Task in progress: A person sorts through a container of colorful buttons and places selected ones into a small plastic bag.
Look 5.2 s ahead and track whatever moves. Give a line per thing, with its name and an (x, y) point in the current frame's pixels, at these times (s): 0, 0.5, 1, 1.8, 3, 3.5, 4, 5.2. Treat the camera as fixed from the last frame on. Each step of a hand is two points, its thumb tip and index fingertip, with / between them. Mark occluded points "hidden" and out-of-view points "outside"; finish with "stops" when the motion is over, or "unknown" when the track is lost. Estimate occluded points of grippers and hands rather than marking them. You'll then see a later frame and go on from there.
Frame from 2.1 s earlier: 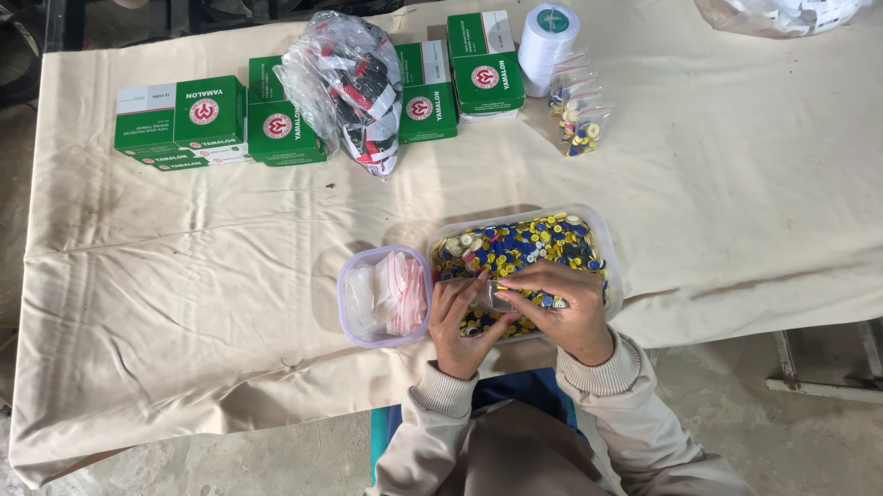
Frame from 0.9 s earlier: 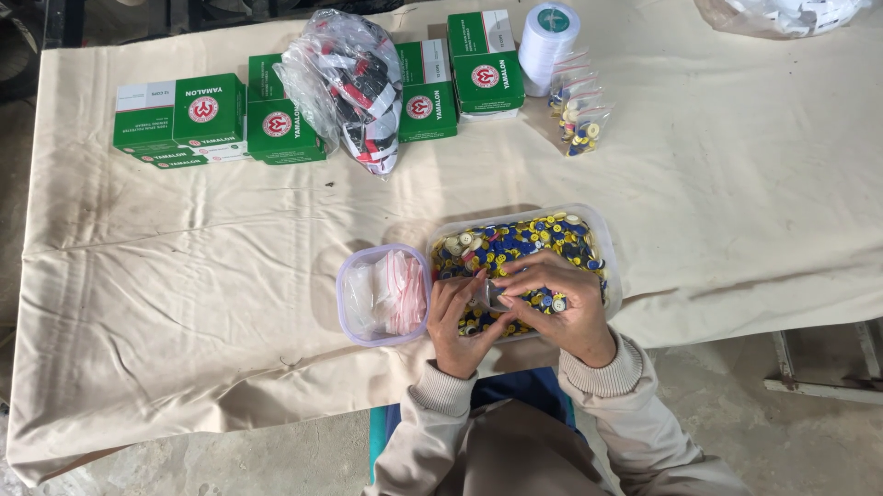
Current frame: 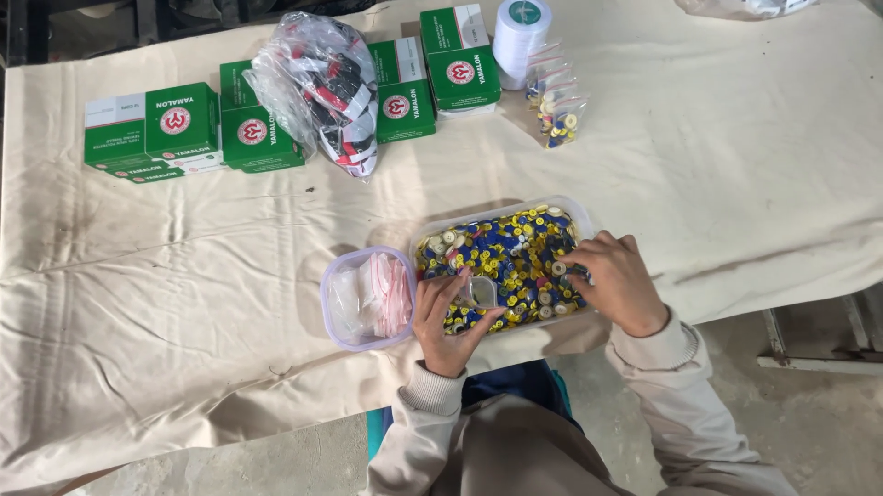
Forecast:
small clear zip bag: (477, 292) (479, 293) (480, 292) (474, 292) (456, 306) (395, 277) (402, 284) (408, 287)
large cream button: (559, 267) (550, 266) (540, 265) (491, 288) (456, 305) (396, 279) (403, 287) hidden
left hand: (502, 304)/(467, 270) (505, 304)/(468, 274) (504, 302)/(469, 270) (500, 299)/(468, 268) (489, 314)/(447, 278) (427, 280)/(379, 257) (433, 291)/(384, 265) (432, 293)/(390, 269)
right hand: (571, 274)/(565, 265) (559, 269)/(556, 260) (538, 274)/(534, 255) (488, 298)/(486, 283) (471, 280)/(462, 268) (446, 285)/(449, 276) (449, 284)/(455, 284) (416, 284)/(411, 279)

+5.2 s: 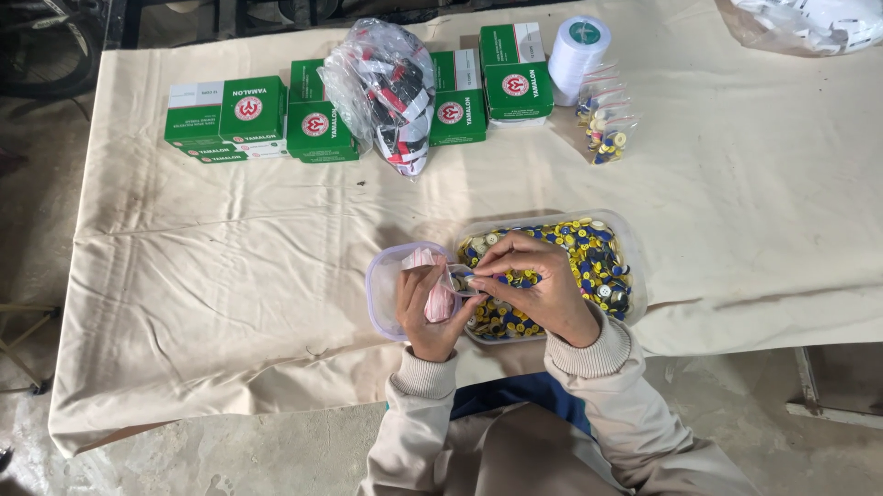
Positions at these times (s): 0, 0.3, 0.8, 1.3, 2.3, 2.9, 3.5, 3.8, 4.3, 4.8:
pink button: hidden hidden (494, 257) (501, 263) (460, 283) (459, 284) (459, 285) (460, 284) hidden hidden
cream button: hidden hidden hidden hidden hidden hidden (514, 243) (499, 264) (473, 277) (465, 283)
right hand: (473, 278)/(470, 273) (471, 277)/(468, 258) (498, 283)/(502, 271) (503, 267)/(500, 260) (472, 287)/(471, 268) (499, 263)/(497, 249) (512, 247)/(511, 237) (497, 271)/(494, 256) (462, 283)/(462, 272) (456, 278)/(457, 271)

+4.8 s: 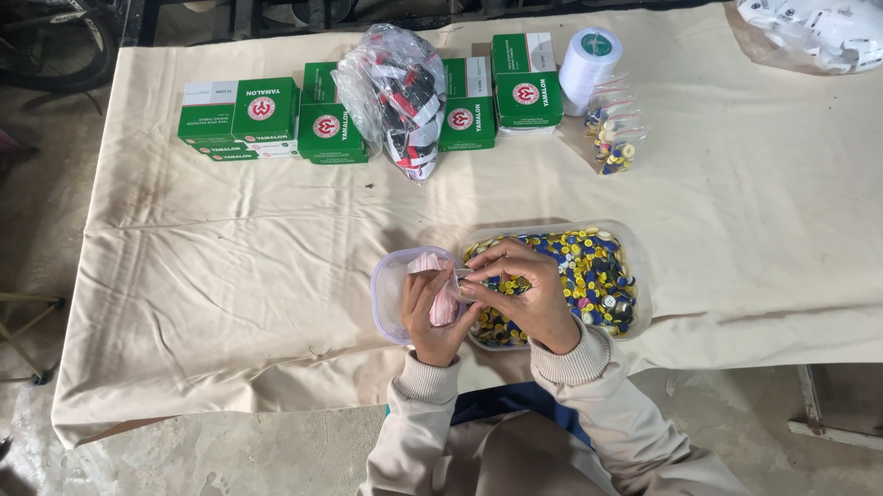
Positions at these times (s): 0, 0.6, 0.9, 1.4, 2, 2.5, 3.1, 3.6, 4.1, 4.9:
pink button: hidden hidden hidden (491, 277) (464, 290) (467, 292) (467, 292) (467, 292) hidden hidden
cream button: hidden hidden hidden hidden hidden (506, 259) (508, 263) (510, 267) (474, 287) (466, 294)
right hand: (463, 283)/(464, 276) (499, 264)/(497, 252) (492, 262)/(491, 257) (492, 279)/(488, 262) (474, 291)/(470, 267) (499, 268)/(505, 251) (494, 269)/(496, 260) (510, 274)/(504, 256) (473, 284)/(470, 271) (492, 252)/(485, 243)

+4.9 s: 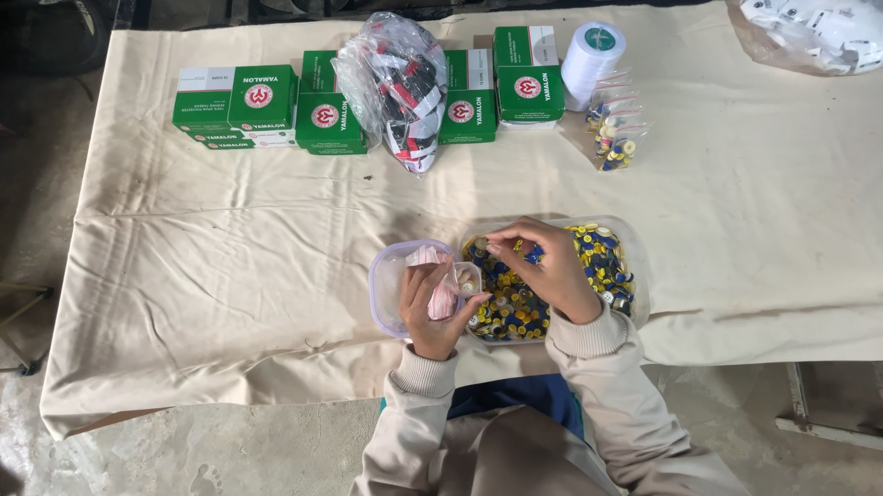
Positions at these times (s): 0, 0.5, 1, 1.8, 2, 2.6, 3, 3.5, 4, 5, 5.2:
small cream button: hidden hidden (510, 256) (468, 283) (466, 285) (465, 286) (466, 287) hidden hidden hidden hidden
right hand: (493, 245)/(486, 236) (493, 262)/(494, 260) (512, 260)/(509, 248) (477, 278)/(467, 265) (472, 272)/(466, 262) (486, 285)/(483, 263) (479, 271)/(481, 268) (491, 283)/(484, 267) (469, 286)/(460, 272) (495, 272)/(494, 272) (503, 261)/(495, 255)

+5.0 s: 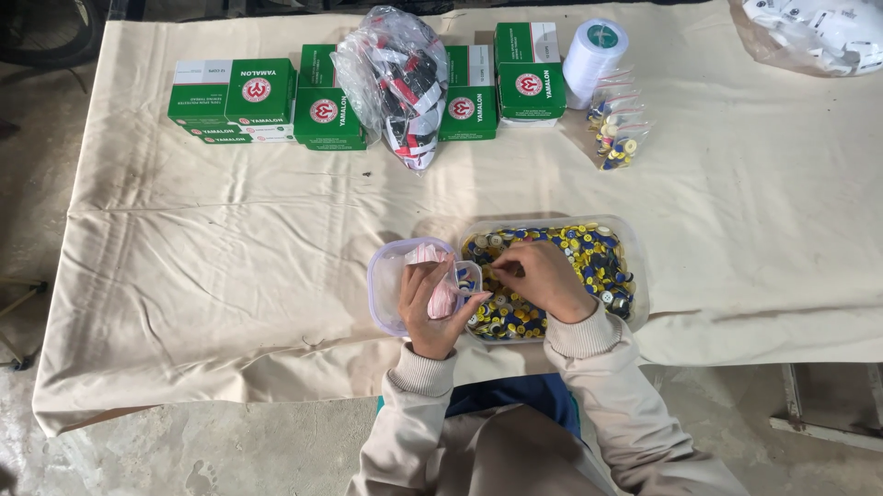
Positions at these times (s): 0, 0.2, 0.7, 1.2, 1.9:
small clear zip bag: (466, 278) (467, 278) (465, 280) (467, 278) (493, 294)
yellow button: (491, 267) (498, 261) (469, 274) hidden hidden
left hand: (487, 288)/(453, 259) (486, 288)/(452, 259) (485, 288)/(452, 259) (487, 288)/(453, 257) (494, 299)/(498, 293)
right hand: (494, 271)/(493, 271) (503, 259)/(495, 254) (474, 273)/(468, 266) (475, 274)/(477, 267) (512, 282)/(509, 283)

